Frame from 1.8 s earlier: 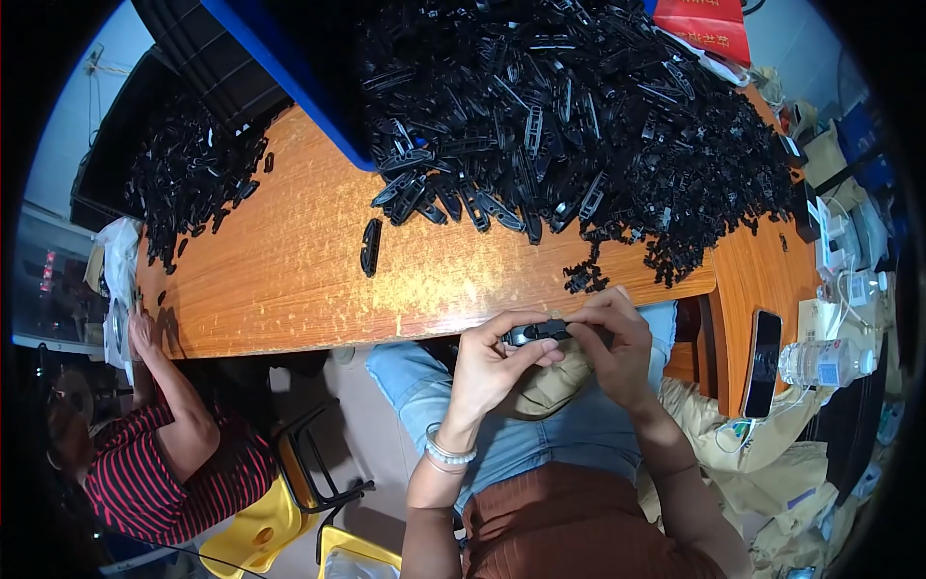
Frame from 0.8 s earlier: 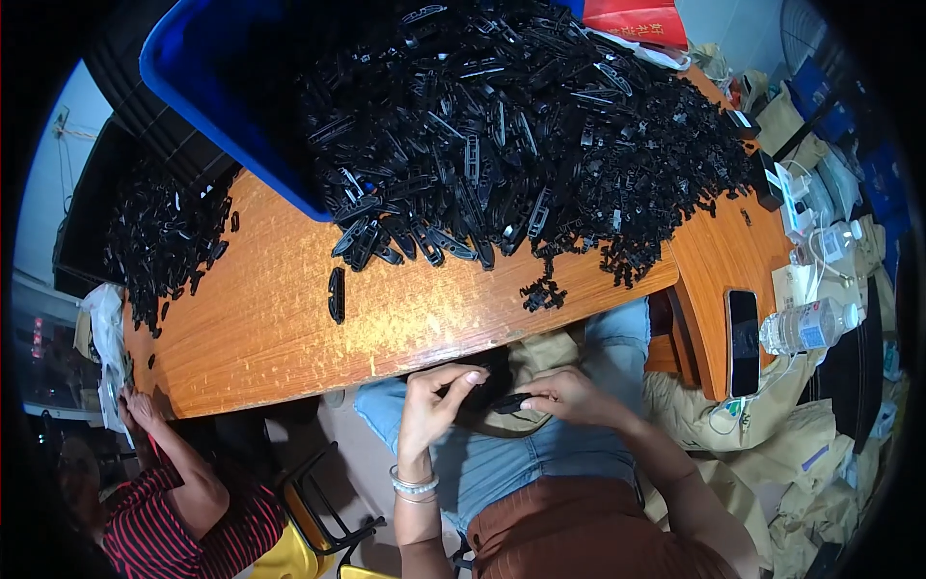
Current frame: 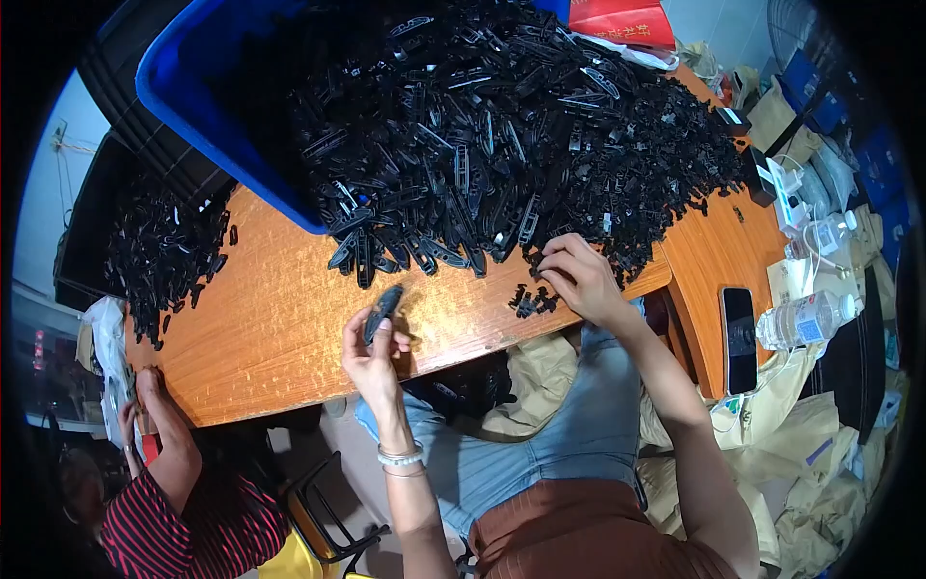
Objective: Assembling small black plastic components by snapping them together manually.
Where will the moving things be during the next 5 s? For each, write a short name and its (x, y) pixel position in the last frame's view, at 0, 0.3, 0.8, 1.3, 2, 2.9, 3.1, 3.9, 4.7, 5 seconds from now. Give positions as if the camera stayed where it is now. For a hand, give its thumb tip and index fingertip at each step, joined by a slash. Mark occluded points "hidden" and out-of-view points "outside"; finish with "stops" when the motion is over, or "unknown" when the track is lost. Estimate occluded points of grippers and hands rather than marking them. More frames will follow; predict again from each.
long black plastic shell: (382, 313) (462, 327) (504, 348) (512, 354) (499, 352) hidden hidden hidden hidden hidden
long black plastic shell: (443, 252) (443, 252) (443, 252) (443, 252) (443, 252) (444, 270) (434, 281) (486, 339) hidden hidden
long black plastic shell: hidden hidden hidden hidden hidden hidden (405, 259) (405, 259) (405, 263) (442, 306)
small black plastic clip: (538, 271) (551, 273) (519, 342) (518, 351) hidden hidden hidden hidden hidden hidden
small black plastic clip: hidden hidden hidden hidden hidden (512, 299) (527, 257) (503, 331) hidden hidden
left hand: (381, 324)/(369, 312) (456, 334)/(447, 314) (513, 360)/(503, 335) (514, 366)/(495, 328) (508, 363)/(496, 346) (433, 280)/(437, 258) (437, 286)/(428, 272) (491, 349)/(486, 333) (413, 281)/(409, 261) (450, 319)/(438, 299)
right hand: (547, 272)/(545, 268) (559, 280)/(551, 269) (536, 339)/(533, 333) (537, 344)/(535, 341) (534, 351)/(532, 337) (520, 287)/(519, 279) (531, 267)/(525, 260) (518, 340)/(510, 317) (545, 268)/(542, 261) (549, 268)/(542, 261)

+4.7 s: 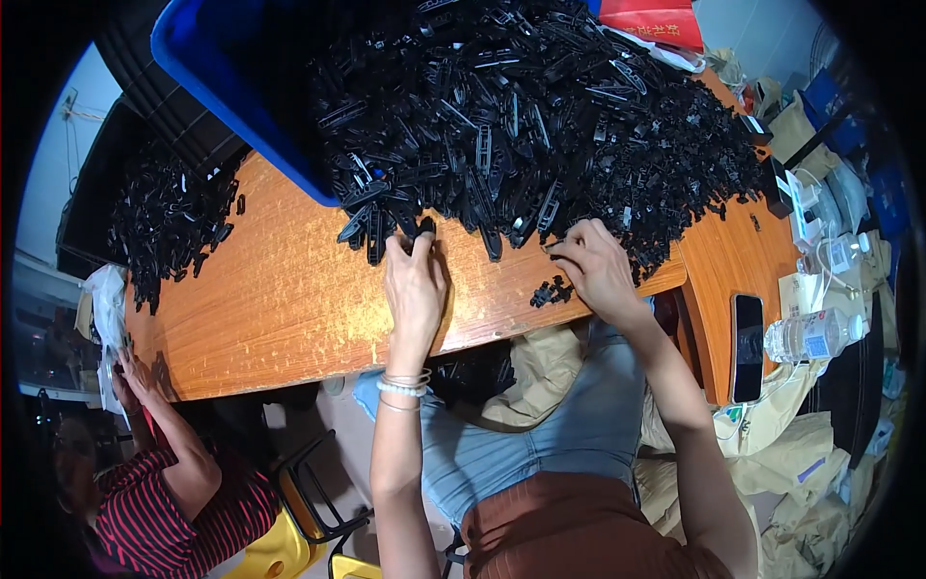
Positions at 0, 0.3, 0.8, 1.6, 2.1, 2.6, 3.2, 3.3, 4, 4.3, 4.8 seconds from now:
long black plastic shell: (425, 236) (462, 283) (521, 328) (524, 347) (514, 372) hidden hidden hidden hidden hidden hidden
long black plastic shell: (489, 239) (489, 239) (489, 239) (489, 239) (489, 239) (472, 259) (515, 317) (518, 317) (515, 326) (514, 352) hidden
small black plastic clip: (553, 249) (555, 244) (535, 323) (538, 341) hidden hidden hidden hidden hidden hidden hidden
small black plastic clip: hidden hidden (555, 245) (555, 245) (555, 245) (557, 251) (517, 312) (520, 315) hidden hidden hidden
left hand: (429, 257)/(428, 235) (465, 298)/(455, 277) (516, 344)/(512, 320) (541, 353)/(537, 332) (508, 325)/(509, 309) (468, 270)/(464, 260) (524, 338)/(505, 297) (523, 338)/(503, 295) (519, 337)/(503, 326) (500, 335)/(500, 322) (382, 250)/(365, 243)
right hand: (566, 256)/(564, 248) (572, 256)/(565, 247) (557, 317)/(552, 311) (560, 336)/(554, 325) (546, 364)/(532, 351) (571, 253)/(572, 248) (543, 311)/(537, 296) (542, 314)/(535, 300) (543, 336)/(537, 319) (543, 346)/(530, 332) (547, 296)/(543, 286)

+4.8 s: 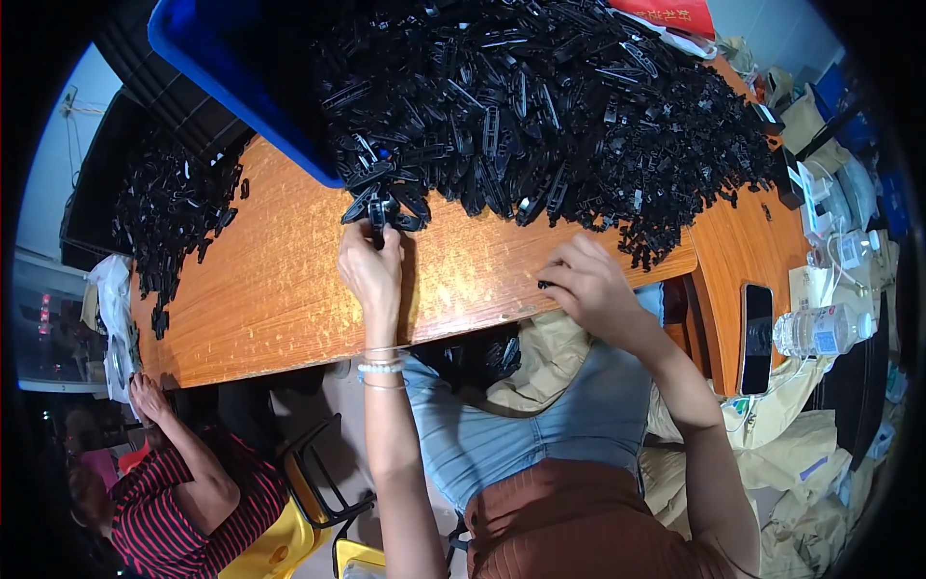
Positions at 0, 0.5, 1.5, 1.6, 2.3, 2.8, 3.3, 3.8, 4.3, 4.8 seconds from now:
long black plastic shell: (378, 221) (467, 290) (509, 318) (510, 317) hidden hidden hidden hidden hidden hidden
long black plastic shell: hidden (397, 221) (397, 221) (397, 221) (397, 221) (449, 271) (470, 293) (498, 305) (506, 323) (506, 318)
small black plastic clip: (547, 284) (546, 239) (526, 310) (525, 312) hidden hidden hidden hidden hidden hidden
small black plastic clip: hidden hidden hidden hidden hidden hidden (532, 261) (517, 294) (519, 319) hidden
left hand: (386, 233)/(368, 226) (473, 296)/(458, 279) (522, 329)/(506, 307) (520, 328)/(506, 308) (409, 244)/(407, 218) (450, 278)/(439, 264) (471, 303)/(462, 290) (503, 322)/(491, 301) (517, 336)/(507, 311) (506, 329)/(502, 313)
right hand: (554, 280)/(550, 269) (557, 232)/(551, 225) (544, 307)/(539, 300) (548, 309)/(542, 298) (536, 358)/(529, 338) (539, 247)/(535, 237) (540, 266)/(536, 256) (540, 297)/(531, 288) (539, 314)/(537, 307) (530, 330)/(527, 307)

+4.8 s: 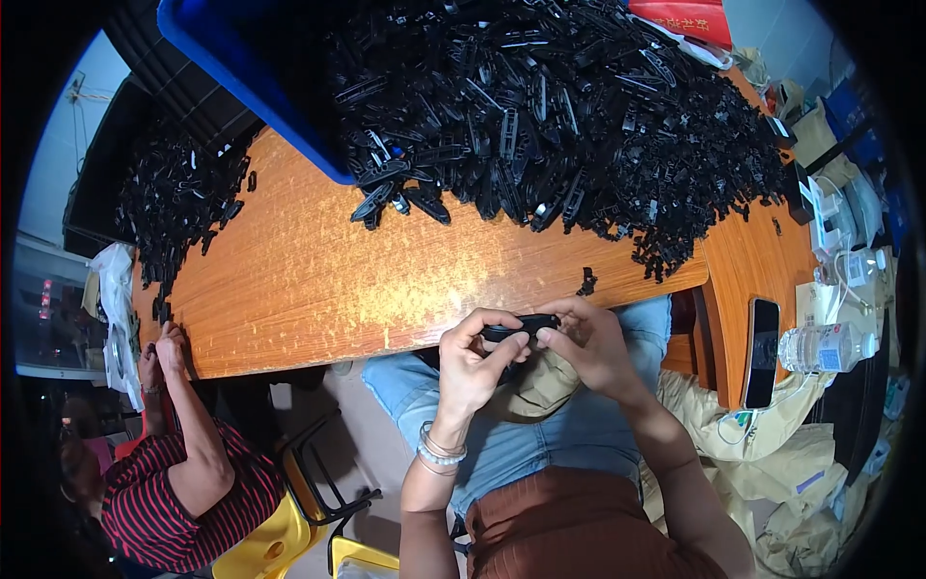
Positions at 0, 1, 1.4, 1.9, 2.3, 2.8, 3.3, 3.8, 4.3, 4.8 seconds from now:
long black plastic shell: (370, 203) (465, 279) (514, 316) (513, 331) (522, 344) (534, 340) hidden hidden hidden hidden
long black plastic shell: hidden (453, 212) (453, 212) (453, 212) (453, 212) (453, 212) (453, 212) (480, 244) (524, 310) (516, 316)
small black plastic clip: (587, 281) (572, 263) (548, 307) (530, 322) (531, 339) hidden hidden hidden hidden hidden
small black plastic clip: hidden (552, 268) (552, 268) (552, 268) (552, 268) (552, 268) (551, 260) (546, 285) (524, 306) (526, 310)
left hand: (519, 336)/(516, 320) (463, 279)/(461, 268) (511, 331)/(505, 306) (518, 346)/(516, 320) (536, 353)/(529, 322) (531, 351)/(534, 330) (443, 218)/(440, 195) (475, 259)/(472, 242) (526, 318)/(505, 274) (524, 323)/(514, 307)
right hand: (543, 338)/(540, 315) (570, 273)/(574, 263) (563, 315)/(566, 306) (549, 328)/(546, 323) (553, 337)/(547, 327) (555, 348)/(545, 329) (549, 278)/(545, 266) (562, 282)/(551, 268) (541, 303)/(533, 292) (550, 314)/(544, 295)

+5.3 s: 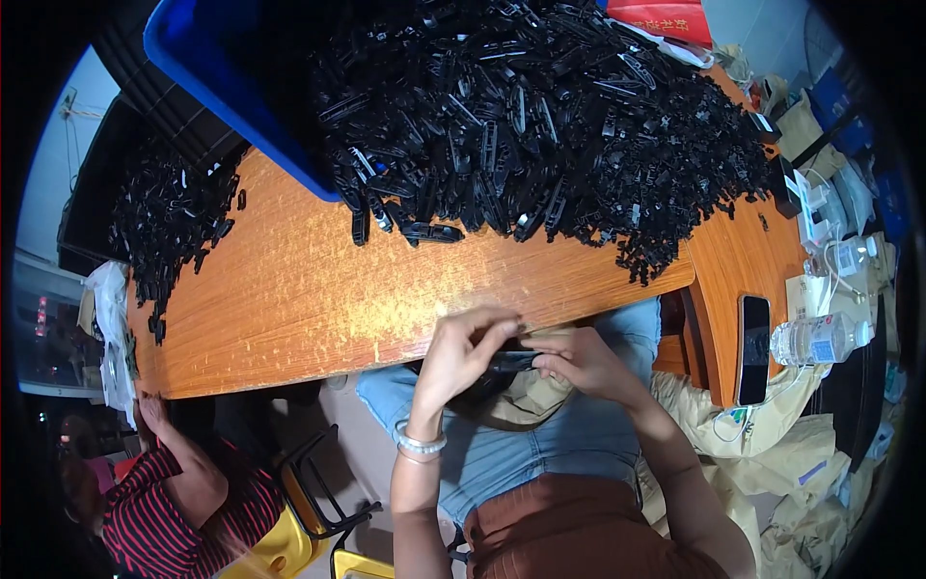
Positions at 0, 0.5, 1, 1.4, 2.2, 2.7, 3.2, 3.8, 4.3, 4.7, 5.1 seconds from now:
long black plastic shell: hidden (527, 230) (493, 285) (516, 310) (535, 343) hidden hidden hidden hidden hidden hidden
long black plastic shell: (431, 232) (431, 232) (431, 232) (431, 232) (431, 232) (431, 232) (463, 280) (514, 327) (519, 350) hidden hidden
small black plastic clip: hidden hidden (569, 254) (537, 299) hidden hidden hidden hidden hidden hidden hidden
small black plastic clip: hidden hidden hidden hidden hidden hidden (576, 242) (525, 322) hidden hidden hidden
left hand: (511, 326)/(516, 312) (532, 235)/(517, 221) (490, 296)/(480, 283) (518, 324)/(510, 301) (538, 355)/(533, 341) (432, 252)/(426, 221) (474, 285)/(457, 269) (523, 337)/(515, 315) (510, 360)/(508, 346) (389, 334)/(403, 323) (448, 314)/(461, 309)
right hand: (542, 352)/(527, 341) (588, 234)/(584, 218) (570, 253)/(571, 246) (556, 303)/(557, 295) (551, 351)/(537, 326) (554, 330)/(550, 323) (570, 242)/(578, 233) (548, 324)/(543, 317) (529, 363)/(519, 334) (552, 362)/(542, 349) (488, 481)/(469, 476)

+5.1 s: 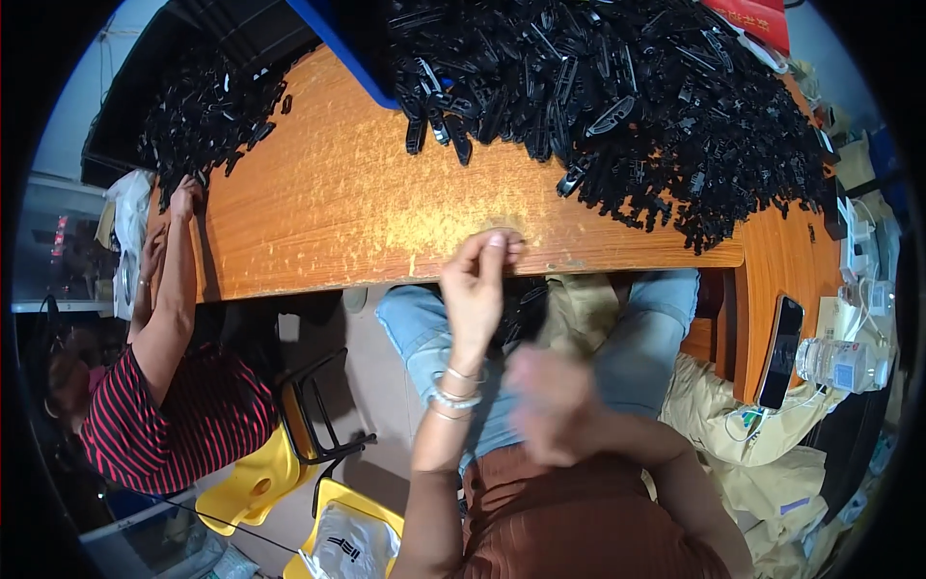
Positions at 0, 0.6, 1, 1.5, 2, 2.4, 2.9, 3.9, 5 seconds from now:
long black plastic shell: (577, 175) (577, 175) (603, 164) (505, 85) (571, 243) (577, 272) (562, 285) hidden hidden
long black plastic shell: hidden hidden hidden hidden hidden (584, 169) (584, 169) (538, 192) (595, 276)
small black plastic clip: hidden hidden hidden hidden hidden (615, 265) (575, 284) hidden hidden
small black plastic clip: hidden hidden hidden hidden hidden hidden hidden (651, 212) (587, 277)
left hand: (504, 236)/(517, 234) (594, 196)/(584, 182) (601, 180)/(581, 166) (473, 88)/(513, 85) (543, 258)/(527, 236) (551, 288)/(546, 259) (569, 303)/(568, 277) (532, 203)/(520, 202) (585, 284)/(573, 241)
right hand: (519, 421)/(503, 410) (632, 229)/(632, 217) (623, 237)/(620, 216) (578, 214)/(576, 199) (571, 260)/(566, 242) (630, 264)/(621, 253) (601, 286)/(595, 278) (649, 216)/(657, 205) (609, 283)/(604, 266)

